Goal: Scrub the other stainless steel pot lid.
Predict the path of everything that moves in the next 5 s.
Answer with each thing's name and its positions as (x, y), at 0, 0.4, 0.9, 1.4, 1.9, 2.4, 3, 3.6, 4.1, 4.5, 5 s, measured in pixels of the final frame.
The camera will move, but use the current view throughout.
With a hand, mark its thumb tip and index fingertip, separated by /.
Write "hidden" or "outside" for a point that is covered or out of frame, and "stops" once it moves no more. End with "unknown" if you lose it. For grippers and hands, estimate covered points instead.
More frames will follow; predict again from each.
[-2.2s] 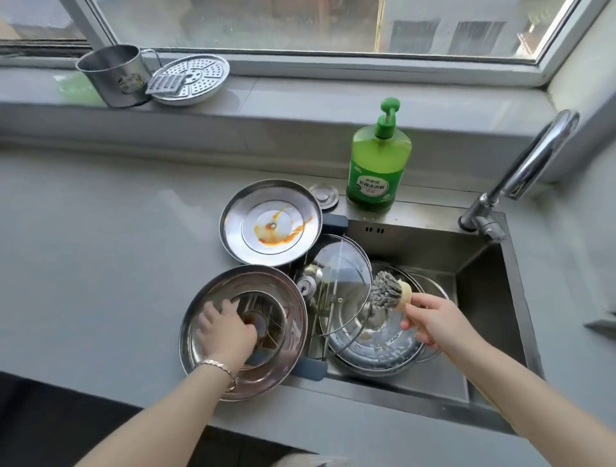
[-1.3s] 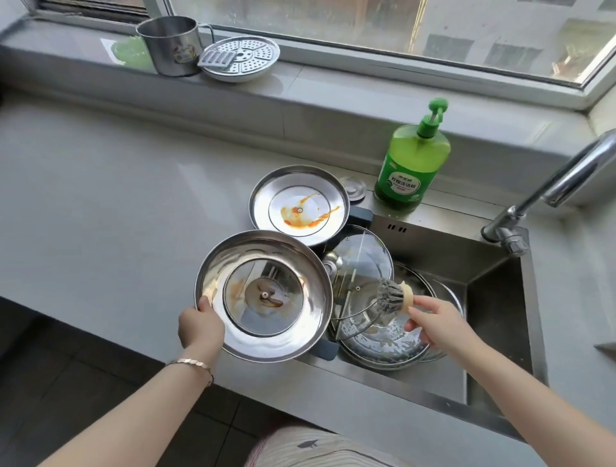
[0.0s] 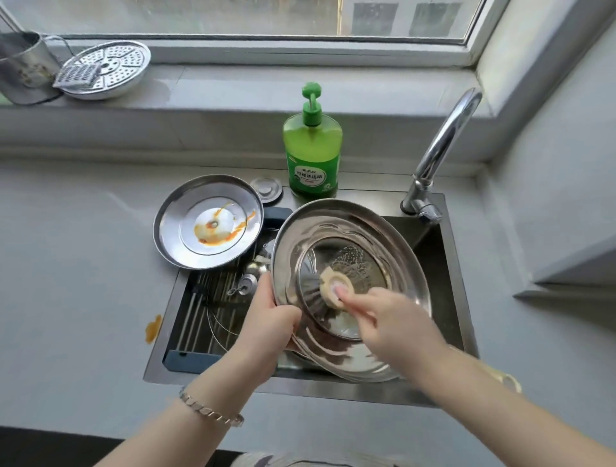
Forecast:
large steel pot lid with glass center and dark knob: (349, 290) (354, 299) (370, 301) (355, 303) (354, 289) (336, 289) (358, 325) (363, 327) (340, 292) (343, 300) (346, 298)
dish brush with long beige handle: (336, 290) (369, 261) (339, 263) (351, 261) (341, 291) (346, 319) (366, 249) (328, 260) (296, 302) (291, 314) (286, 288)
left hand: (296, 323)/(303, 279) (302, 328)/(309, 286) (311, 326)/(318, 278) (306, 327)/(315, 282) (300, 318)/(307, 267) (285, 318)/(291, 272) (308, 348)/(314, 290) (314, 345)/(317, 294) (285, 319)/(291, 276) (273, 318)/(286, 300) (265, 271)/(296, 286)
right hand: (345, 308)/(323, 289) (379, 273)/(362, 254) (352, 283)/(332, 262) (361, 272)/(346, 255) (354, 323)/(332, 298) (358, 336)/(335, 309) (374, 259)/(361, 248) (333, 276)/(319, 261) (307, 322)/(289, 297) (299, 334)/(281, 306) (298, 301)/(276, 274)

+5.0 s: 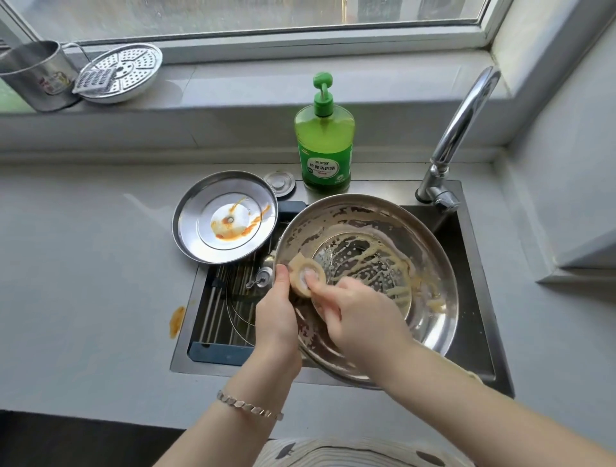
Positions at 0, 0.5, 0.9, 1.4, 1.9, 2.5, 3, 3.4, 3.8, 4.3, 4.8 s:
large steel pot lid with glass center and dark knob: (365, 286) (331, 265) (310, 266) (312, 273) (315, 284) (331, 297) (368, 317) (367, 310) (334, 297) (332, 288) (331, 278)
dish brush with long beige handle: (306, 276) (314, 327) (345, 326) (345, 331) (371, 324) (377, 280) (369, 239) (367, 237) (390, 253) (398, 250) (403, 263)
left hand: (284, 262)/(314, 275) (248, 246)/(271, 262) (236, 246)/(251, 272) (242, 250)/(254, 280) (244, 260)/(246, 296) (271, 275)/(277, 305) (300, 314)/(313, 314) (296, 303)/(305, 308) (269, 292)/(281, 294) (270, 270)/(279, 279) (262, 275)/(274, 280)
right hand: (318, 289)/(295, 264) (335, 343)/(301, 323) (361, 333)/(330, 318) (361, 339)/(330, 319) (391, 338)/(357, 322) (394, 286)/(366, 268) (380, 257)/(363, 233) (376, 252)/(359, 229) (396, 267)/(383, 252) (402, 261)/(393, 245) (405, 277)/(403, 258)

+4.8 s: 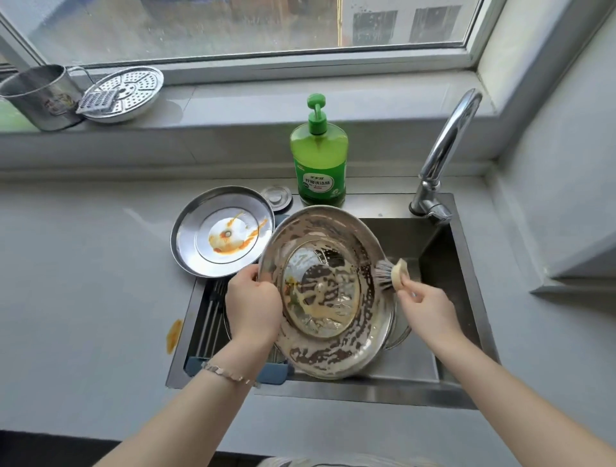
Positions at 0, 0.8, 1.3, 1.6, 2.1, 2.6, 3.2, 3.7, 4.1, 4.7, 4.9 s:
large steel pot lid with glass center and dark knob: (325, 291) (348, 326) (343, 321) (334, 325) (331, 324) (310, 267) (345, 283) (362, 266) (341, 292) (335, 309) (339, 322)
dish brush with long beige handle: (397, 275) (409, 237) (350, 225) (369, 229) (350, 230) (392, 283) (439, 316) (451, 299) (391, 246) (362, 260) (364, 253)
left hand: (258, 288)/(269, 294) (299, 275)/(302, 267) (304, 263)/(311, 276) (280, 269)/(283, 282) (282, 274)/(285, 291) (240, 251)/(252, 275) (269, 296)/(271, 289) (395, 311)/(397, 314) (360, 274)/(346, 285) (353, 301)/(348, 308) (369, 301)/(350, 306)
right hand: (399, 289)/(397, 270) (392, 274)/(386, 243) (359, 240)/(348, 215) (377, 241)/(367, 221) (358, 250)/(352, 223) (394, 296)/(392, 278) (411, 294)/(416, 290) (414, 255)/(426, 267) (368, 277)/(391, 214) (346, 259)/(348, 228) (346, 251)/(354, 219)

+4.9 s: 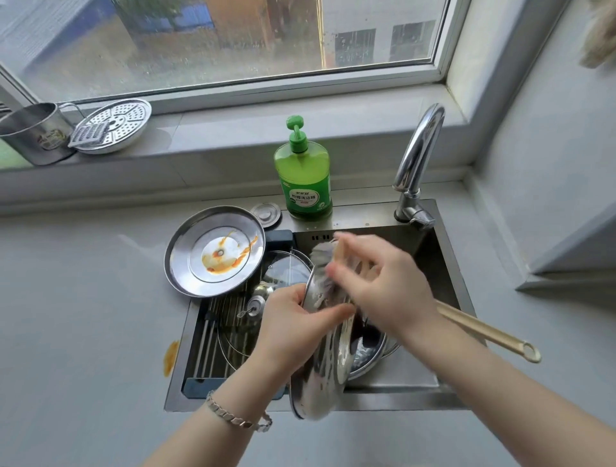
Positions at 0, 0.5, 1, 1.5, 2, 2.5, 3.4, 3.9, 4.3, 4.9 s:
large steel pot lid with glass center and dark knob: (324, 329) (335, 327) (326, 322) (310, 311) (302, 281) (284, 276) (280, 283) (295, 294) (326, 317) (308, 292)
dish brush with long beige handle: (342, 262) (357, 258) (337, 300) (319, 326) (318, 301) (314, 319) (356, 301) (412, 269) (386, 273) (335, 306)
left hand: (352, 307)/(334, 314) (295, 262)/(326, 294) (285, 252)/(309, 272) (271, 256)/(298, 276) (252, 239)/(280, 257) (226, 245)/(252, 251) (210, 269)/(233, 272) (236, 254)/(263, 260) (274, 243)/(300, 257) (303, 276)/(301, 273)
right hand: (324, 261)/(331, 231) (340, 256)/(342, 240) (305, 306)/(299, 270) (296, 340)/(289, 300) (295, 312)/(293, 275) (295, 335)/(289, 296) (342, 299)/(342, 279) (365, 269)/(394, 250) (339, 278)/(352, 275) (333, 293)/(329, 281)

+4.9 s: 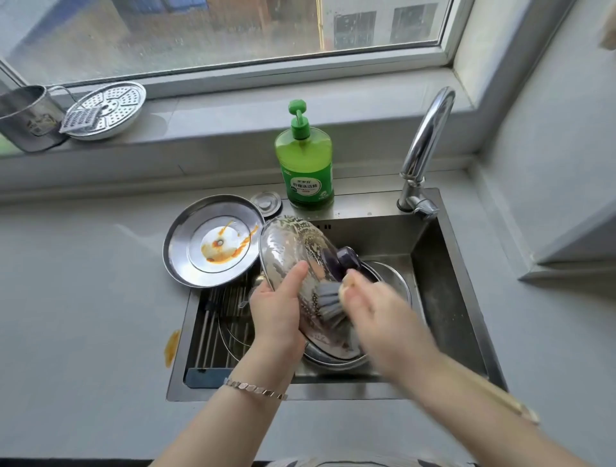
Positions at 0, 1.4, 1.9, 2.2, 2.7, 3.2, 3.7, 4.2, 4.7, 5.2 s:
large steel pot lid with glass center and dark knob: (313, 284) (333, 314) (324, 311) (342, 317) (317, 306) (320, 306) (318, 304) (310, 288) (293, 274) (288, 270)
dish brush with long beige handle: (342, 299) (377, 257) (378, 278) (406, 256) (376, 288) (380, 295) (377, 294) (369, 302) (330, 319) (375, 287)
left hand: (308, 268)/(305, 265) (319, 304)/(316, 280) (320, 313)/(318, 292) (320, 327)/(329, 302) (311, 295)/(310, 285) (329, 304)/(327, 294) (311, 293)/(307, 279) (309, 283)/(300, 271) (287, 269)/(282, 271) (278, 264)/(273, 257)
right hand: (341, 286)/(336, 273) (375, 249)/(372, 243) (375, 275)/(373, 279) (399, 255)/(399, 265) (375, 276)/(375, 273) (372, 273)/(391, 297) (373, 274)/(382, 293) (365, 286)/(371, 299) (304, 319)/(309, 297) (361, 279)/(364, 272)

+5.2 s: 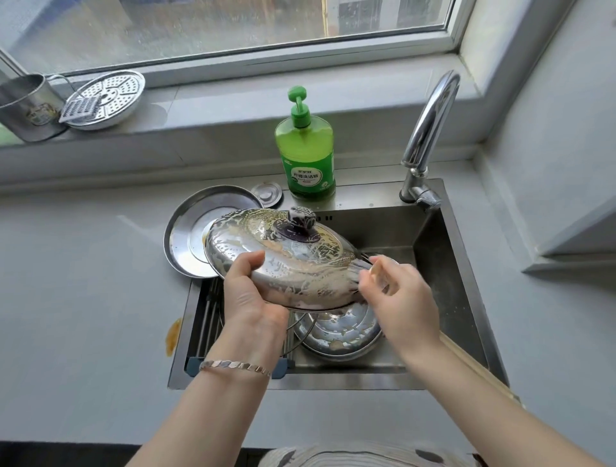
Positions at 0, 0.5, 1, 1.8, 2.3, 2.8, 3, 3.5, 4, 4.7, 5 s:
large steel pot lid with glass center and dark knob: (286, 258) (278, 233) (324, 293) (318, 282) (299, 286) (290, 259) (300, 263) (289, 259) (276, 257) (281, 252) (294, 267)
dish brush with long beige handle: (374, 276) (378, 289) (381, 248) (389, 248) (354, 291) (343, 290) (340, 271) (332, 303) (355, 295) (373, 268) (367, 273)
left hand: (276, 252)/(270, 245) (254, 233)/(255, 223) (302, 257)/(299, 253) (293, 270)/(313, 270) (299, 273)/(290, 275) (296, 247)/(283, 247) (303, 250)/(296, 250) (285, 246)/(280, 252) (267, 236)/(267, 247) (263, 244)/(269, 244) (282, 254)/(285, 253)
right hand: (360, 268)/(363, 261) (363, 281)/(360, 282) (334, 279)/(349, 251) (354, 247)/(377, 235) (343, 284)/(342, 270) (326, 297)/(329, 259) (324, 272)/(332, 239) (306, 316)/(308, 269) (333, 305)/(337, 266) (361, 267)/(366, 242) (352, 269)/(351, 253)

